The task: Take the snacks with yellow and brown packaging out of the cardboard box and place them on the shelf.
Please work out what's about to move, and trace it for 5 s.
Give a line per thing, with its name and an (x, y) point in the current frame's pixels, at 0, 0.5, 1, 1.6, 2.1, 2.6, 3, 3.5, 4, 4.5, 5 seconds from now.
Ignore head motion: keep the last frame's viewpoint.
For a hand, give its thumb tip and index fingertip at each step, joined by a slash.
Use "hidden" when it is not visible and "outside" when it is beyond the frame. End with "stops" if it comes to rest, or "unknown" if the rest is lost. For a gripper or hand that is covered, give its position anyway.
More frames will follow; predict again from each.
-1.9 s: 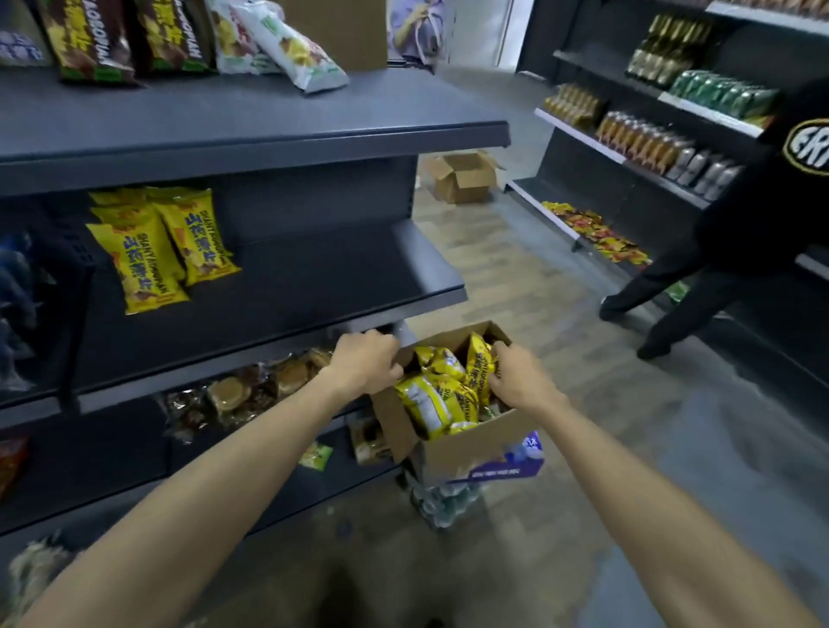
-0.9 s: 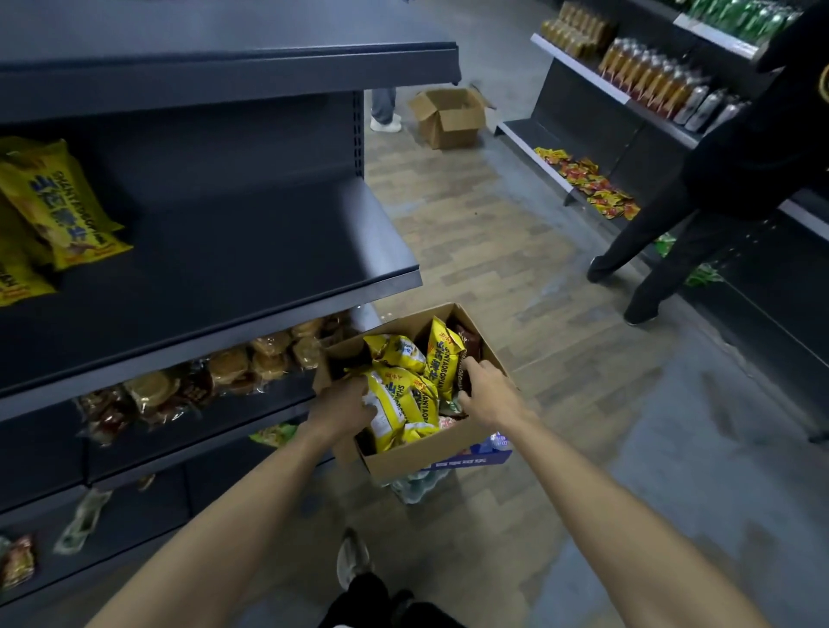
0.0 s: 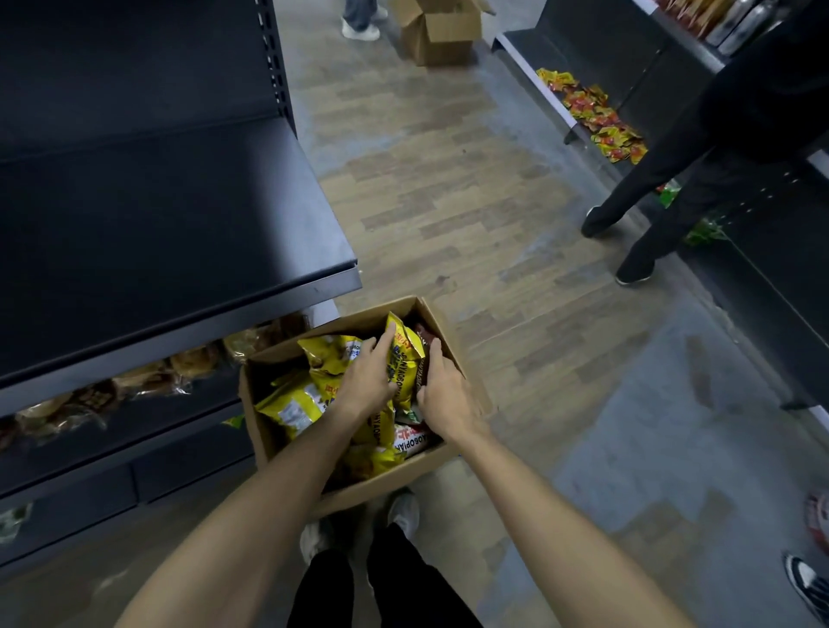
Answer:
yellow snack bag: (405, 363) (414, 357) (402, 362) (384, 346) (350, 365) (361, 385) (366, 388) (367, 386) (366, 373) (266, 385) outside
brown snack bag: (425, 352) (434, 353) (441, 362) (459, 350) (443, 347) (424, 357) (411, 348) (414, 349) (414, 341) (364, 346) (85, 447)
left hand: (394, 384)/(390, 319) (421, 377)/(413, 319) (404, 356)/(400, 304) (387, 338)/(370, 289) (359, 358)/(330, 314) (374, 380)/(352, 353) (385, 379)/(342, 350) (382, 388)/(352, 346) (376, 387)/(350, 341) (269, 442)/(231, 371) outside
right hand: (426, 383)/(441, 337) (445, 353)/(444, 355) (458, 349)/(458, 351) (482, 337)/(478, 339) (467, 329)/(461, 333) (441, 327)/(439, 330) (414, 356)/(423, 325) (410, 364)/(414, 321) (411, 359)/(420, 326) (352, 392)/(366, 342) (32, 554)/(50, 456)

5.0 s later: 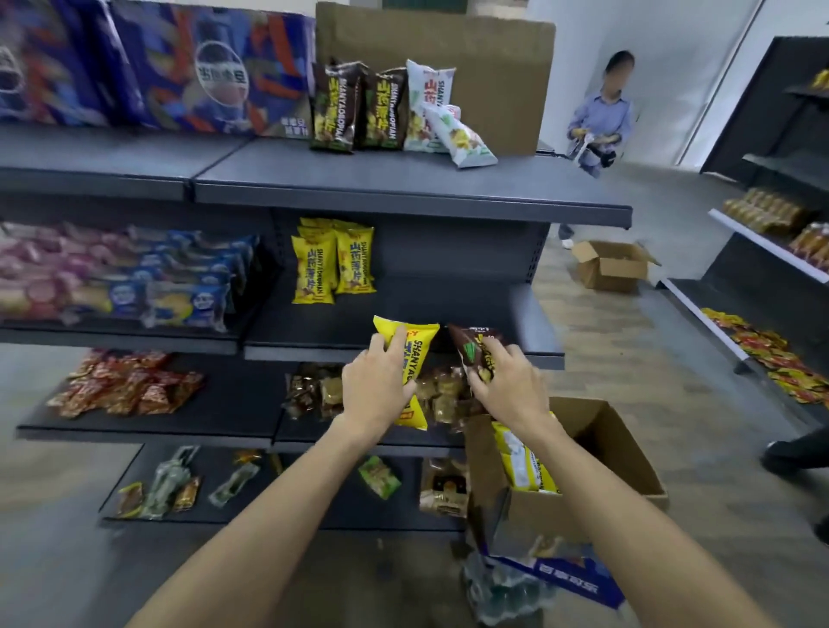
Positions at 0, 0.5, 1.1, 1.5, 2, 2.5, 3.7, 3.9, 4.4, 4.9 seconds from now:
yellow snack bag: (407, 366) (350, 296) (354, 140) (339, 102) (323, 103) (327, 115) (323, 269) (320, 282) (352, 262) (356, 274)
brown snack bag: (475, 356) (408, 285) (410, 139) (388, 84) (387, 109) (386, 109) (387, 122) stops
left hand: (412, 376)/(398, 324) (356, 303)/(340, 248) (363, 148)/(342, 80) (345, 107)/(323, 44) (330, 107)/(311, 55) (332, 121)/(316, 69) (334, 268)/(313, 232) (325, 281)/(315, 251) (359, 263)/(349, 236) (368, 279)/(345, 249)
right hand: (470, 371)/(484, 344) (392, 289)/(410, 264) (392, 135)/(411, 102) (375, 82)/(394, 60) (368, 109)/(389, 74) (361, 115)/(385, 84) (370, 246)/(375, 234) (371, 281)/(376, 265) (380, 301)/(385, 287) (388, 317)/(391, 303)

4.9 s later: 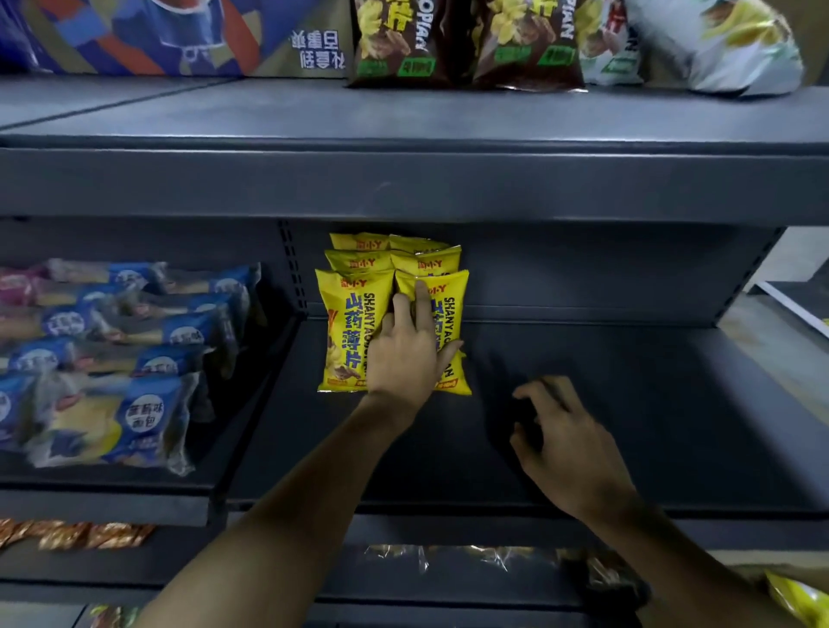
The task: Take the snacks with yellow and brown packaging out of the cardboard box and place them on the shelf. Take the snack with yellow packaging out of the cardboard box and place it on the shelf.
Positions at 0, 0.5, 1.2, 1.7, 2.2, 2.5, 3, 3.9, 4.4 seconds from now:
left hand: (458, 341)/(412, 286) (540, 448)/(510, 404) outside outside outside outside outside outside/(805, 600) outside
right hand: (514, 427)/(515, 396) (637, 511)/(635, 434) outside outside outside outside outside outside outside

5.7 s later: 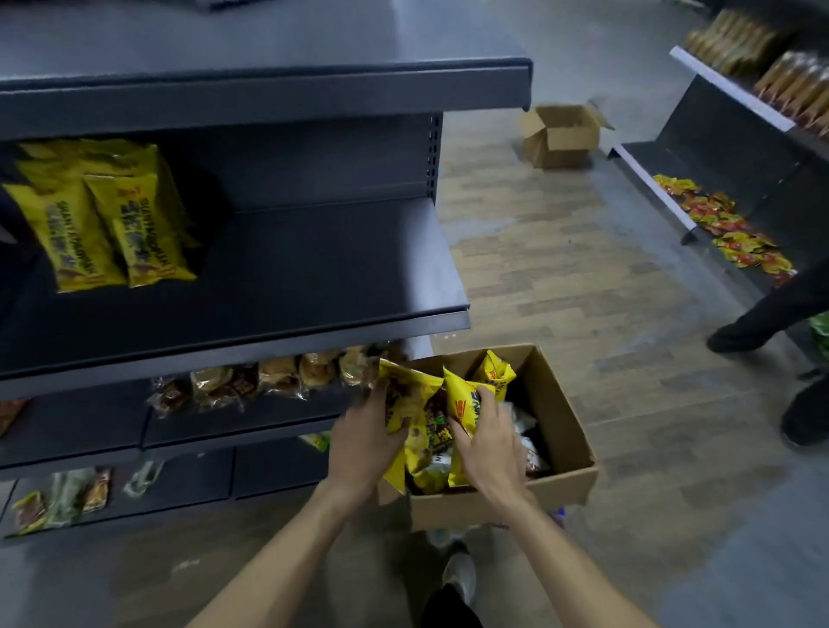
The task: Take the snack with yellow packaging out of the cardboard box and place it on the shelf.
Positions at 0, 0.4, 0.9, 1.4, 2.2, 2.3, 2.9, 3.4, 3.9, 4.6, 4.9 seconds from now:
yellow snack bag: (407, 414) (175, 408) outside outside outside outside (41, 323) (42, 299) (97, 242) (129, 253) (140, 257)
yellow snack bag: (465, 417) (285, 383) (56, 264) (21, 239) outside outside outside outside (7, 262) (70, 257) (80, 264)
left hand: (411, 423)/(390, 376) (179, 428)/(132, 380) outside outside outside outside outside outside (25, 322)/outside (58, 313)/(48, 246) (130, 313)/(124, 265)
right hand: (452, 418)/(479, 388) (282, 395)/(306, 352) (45, 262)/(79, 228) (13, 254)/(42, 224) (2, 279)/(24, 220) (19, 297)/(20, 231) (20, 364)/(14, 298) (35, 340)/outside (62, 259)/(70, 203) (85, 266)/(112, 212) (177, 285)/(175, 232)

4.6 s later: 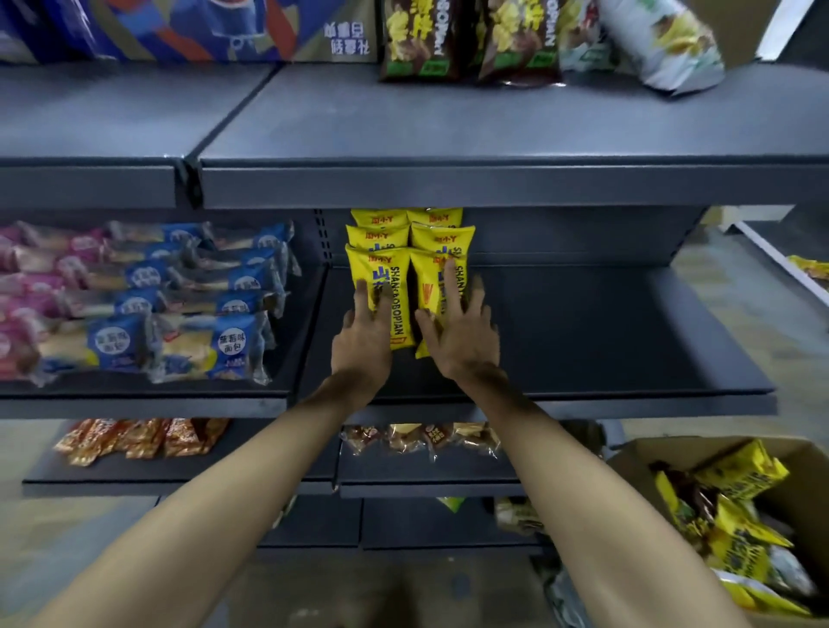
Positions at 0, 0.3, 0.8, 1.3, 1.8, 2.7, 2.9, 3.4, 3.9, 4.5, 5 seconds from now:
yellow snack bag: (382, 295) (378, 279) stops
yellow snack bag: (744, 471) (744, 471) (744, 471) (744, 471) (744, 471) (779, 474) (805, 468) (725, 495) (701, 496) (734, 494) (741, 503)
yellow snack bag: (741, 541) (741, 541) (741, 541) (741, 541) (756, 532) (801, 534) (816, 528) (777, 516) (745, 515) (784, 511) (806, 526)
left hand: (376, 348)/(386, 285) (488, 359)/(480, 312) (738, 465)/(733, 436) (743, 512)/(743, 493) (761, 500)/(775, 451) (769, 481)/(783, 465) (799, 469)/(813, 451) (726, 494)/(732, 463) (744, 527)/(707, 470) (751, 514)/(739, 459) (758, 529)/(747, 463)
right hand: (420, 307)/(453, 260) (541, 338)/(539, 286) outside (798, 550)/(799, 527) (736, 569)/(761, 519) (820, 555)/(828, 538) outside (804, 525)/(795, 496) (725, 536)/(756, 497) (769, 510)/(785, 484) (798, 534)/(812, 491)

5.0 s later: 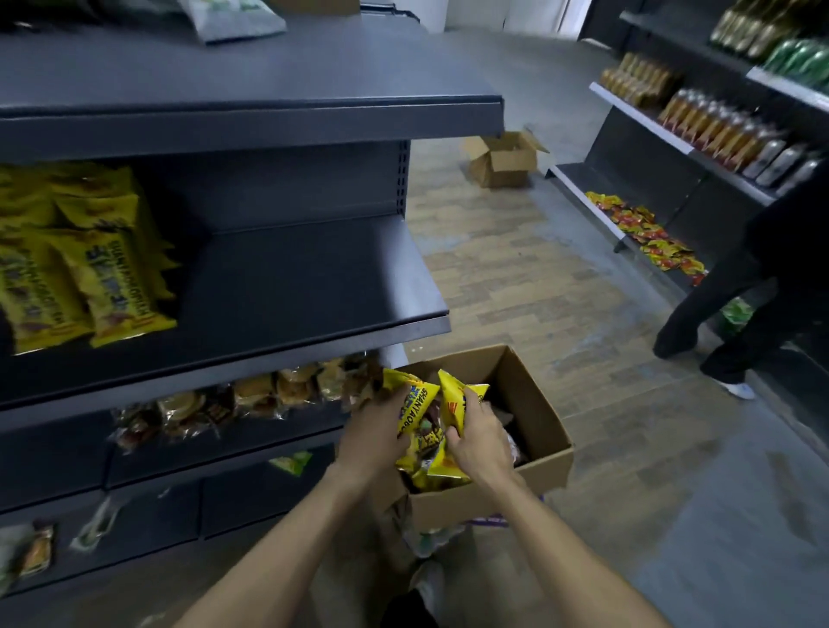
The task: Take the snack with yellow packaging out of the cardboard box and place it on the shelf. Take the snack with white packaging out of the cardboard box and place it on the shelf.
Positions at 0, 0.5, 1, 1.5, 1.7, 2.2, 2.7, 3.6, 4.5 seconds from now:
yellow snack bag: (409, 412) (181, 434) (30, 373) (17, 302) (39, 310) (51, 310) (44, 321) (26, 309) hidden
yellow snack bag: (456, 417) (263, 418) (147, 341) (104, 284) (107, 297) (108, 297) (101, 301) (121, 301) (121, 301)
left hand: (412, 431)/(410, 378) (151, 501)/(130, 425) (12, 420)/outside (10, 333)/outside (32, 342)/outside (65, 332)/outside (44, 378)/outside (43, 370)/(18, 301) (438, 405)/(440, 384)
right hand: (450, 425)/(466, 389) (238, 449)/(253, 387) (121, 365)/(125, 311) (61, 296)/(82, 242) (59, 317)/(77, 251) (48, 313)/(67, 245) (61, 351)/(51, 276) (122, 357)/(142, 301) (495, 414)/(510, 395)

